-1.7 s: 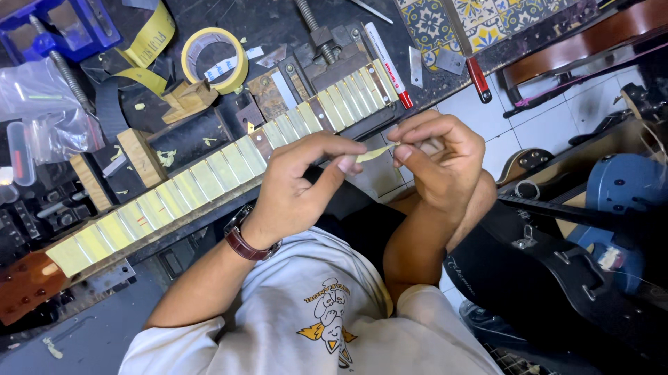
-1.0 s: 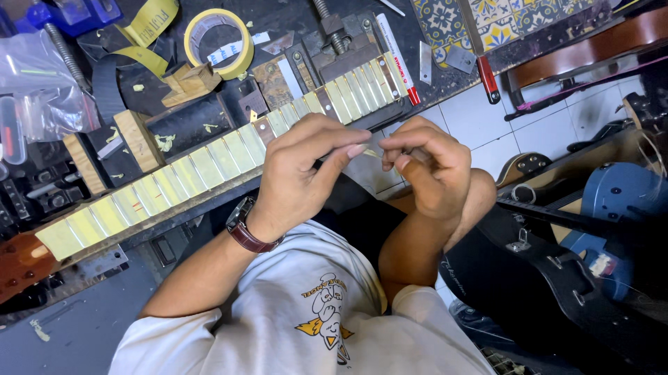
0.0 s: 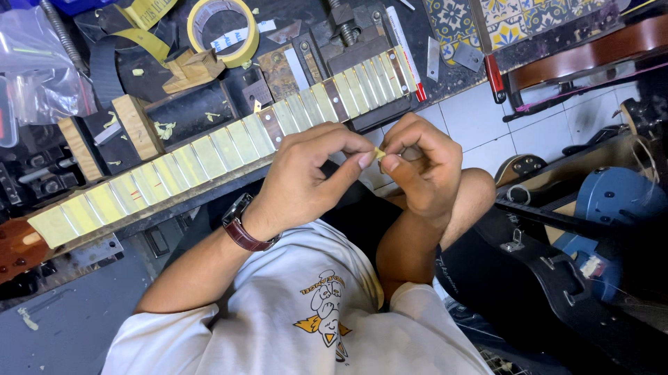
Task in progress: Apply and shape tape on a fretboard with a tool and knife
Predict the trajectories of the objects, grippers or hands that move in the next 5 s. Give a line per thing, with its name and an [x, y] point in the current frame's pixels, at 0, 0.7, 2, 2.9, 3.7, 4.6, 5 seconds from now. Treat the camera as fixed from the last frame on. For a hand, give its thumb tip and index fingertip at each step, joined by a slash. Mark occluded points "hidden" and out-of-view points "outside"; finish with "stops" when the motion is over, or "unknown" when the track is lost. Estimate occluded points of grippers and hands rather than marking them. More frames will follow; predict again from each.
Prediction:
narrow masking tape strip: [379, 154] [374, 154] [374, 133] [399, 77] [401, 68] stops
left hand: [367, 155]/[380, 152] [362, 149]/[371, 153] [368, 113]/[376, 106] [399, 47]/[399, 36] [396, 29]/[393, 13] [392, 30]/[390, 10] [392, 30]/[388, 11]
right hand: [383, 152]/[386, 156] [378, 151]/[380, 158] [376, 143]/[382, 136] [407, 100]/[405, 107] [405, 101]/[400, 111] [404, 98]/[403, 115] [402, 99]/[404, 116]

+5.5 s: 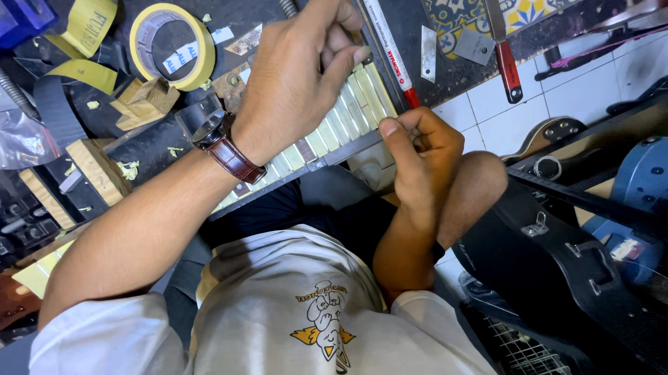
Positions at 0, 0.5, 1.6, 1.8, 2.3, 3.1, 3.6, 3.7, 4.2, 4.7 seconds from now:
narrow masking tape strip: [379, 91] [395, 156] [271, 254] [257, 232] hidden hidden hidden hidden hidden hidden
left hand: [362, 49]/[354, 35] [397, 166]/[395, 144] [254, 266]/[255, 231] [236, 240]/[242, 210] [161, 286]/[178, 272] [105, 255]/[114, 248] [109, 237]/[122, 244] [113, 237]/[124, 241] [120, 234]/[129, 237] [127, 234]/[131, 236]
right hand: [387, 122]/[393, 143] [396, 170]/[399, 169] [267, 264]/[280, 244] [264, 241]/[276, 222] [301, 232]/[308, 219] [229, 149]/[225, 132] [319, 184]/[322, 165] [321, 179]/[319, 158] [316, 165]/[312, 170] [311, 166]/[309, 158]

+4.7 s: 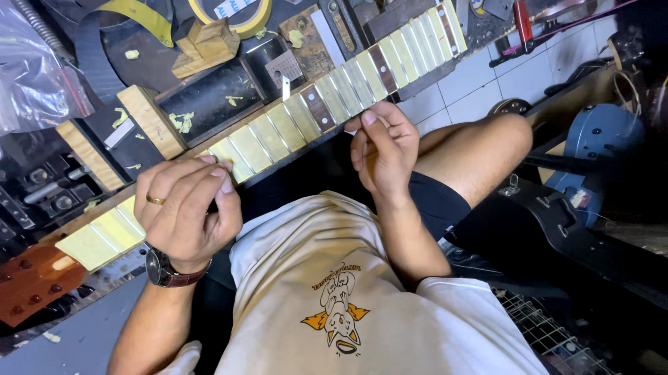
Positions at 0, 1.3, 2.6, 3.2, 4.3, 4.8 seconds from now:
masking tape strip: [358, 82] [358, 82] [363, 76] [352, 26] outside [469, 38]
left hand: [222, 173]/[226, 176] [228, 179]/[235, 179] [226, 180]/[231, 177] [219, 176]/[229, 178] outside/[338, 4] [452, 4]/outside
right hand: [369, 115]/[365, 109] [376, 111]/[382, 104] [367, 54]/[370, 60] outside/[355, 1] unknown

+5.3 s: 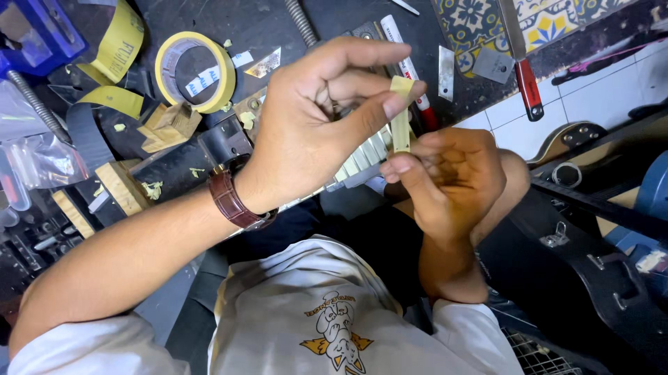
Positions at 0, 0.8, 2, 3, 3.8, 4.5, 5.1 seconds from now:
masking tape strip: [401, 117] [389, 125] stops
left hand: [402, 97]/[404, 54] [384, 89]/[363, 84] [369, 85]/[363, 90] [376, 83]/[361, 91] [369, 85]/[363, 88] [370, 83]/[367, 75] [368, 83]/[368, 78]
right hand: [396, 152]/[428, 142] [406, 146]/[424, 146] [409, 154]/[422, 151] [411, 156]/[423, 154] [422, 160]/[431, 153] [406, 154]/[407, 164] [407, 154]/[411, 164]

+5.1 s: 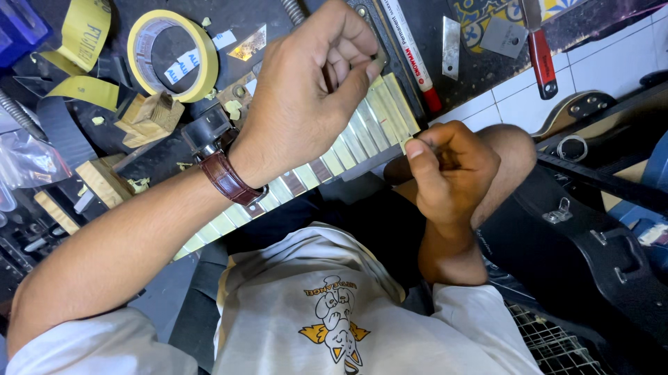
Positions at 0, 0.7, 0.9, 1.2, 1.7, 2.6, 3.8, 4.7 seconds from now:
left hand: [369, 64]/[369, 60] [371, 125]/[361, 100] [379, 138]/[372, 97] [387, 177]/[391, 136] [377, 180]/[383, 124] [392, 184]/[384, 127] [321, 173]/[318, 144] [323, 174]/[317, 149]
right hand: [412, 142]/[416, 152] [423, 141]/[429, 162] [424, 142]/[429, 162] [428, 139]/[432, 159] [433, 139]/[435, 159] [438, 141]/[438, 161] [539, 134]/[457, 61] [532, 139]/[454, 71]

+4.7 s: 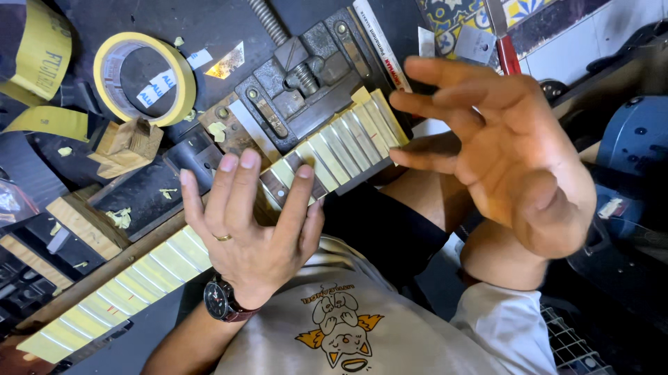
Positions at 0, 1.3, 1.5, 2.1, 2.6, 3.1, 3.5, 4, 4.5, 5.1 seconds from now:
steel knife blade segment: [426, 46] [417, 56] [440, 69] [391, 123] [383, 122] [387, 128] [402, 153] [428, 191] [414, 167] [412, 175]
left hand: [313, 192]/[307, 170] [376, 171]/[377, 138] [380, 162]/[371, 133] [381, 162]/[362, 141] [378, 161]/[362, 139] [377, 162]/[360, 137] [376, 162]/[362, 138] [373, 156]/[381, 151] [389, 160]/[380, 150] [389, 165]/[381, 151]
right hand: [532, 176]/[444, 99] [427, 70]/[437, 77] [436, 89]/[446, 92] [401, 143]/[402, 114] [398, 137]/[394, 115] [420, 140]/[395, 123] [430, 159]/[411, 147] [446, 197]/[430, 182] [441, 174]/[431, 160] [447, 174]/[425, 168]

